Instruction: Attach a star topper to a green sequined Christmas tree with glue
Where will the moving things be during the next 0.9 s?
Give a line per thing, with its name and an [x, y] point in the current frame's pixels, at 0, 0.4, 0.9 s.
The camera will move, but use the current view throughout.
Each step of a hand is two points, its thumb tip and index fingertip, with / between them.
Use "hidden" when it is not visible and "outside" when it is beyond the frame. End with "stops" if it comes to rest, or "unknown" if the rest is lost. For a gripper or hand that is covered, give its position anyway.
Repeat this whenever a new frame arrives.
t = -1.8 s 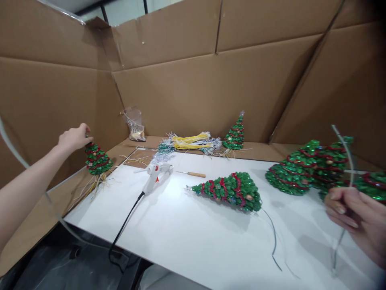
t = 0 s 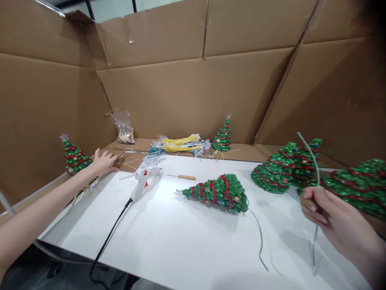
left hand: [118, 168]/[122, 157] [119, 167]/[124, 155] [121, 169]/[129, 152]

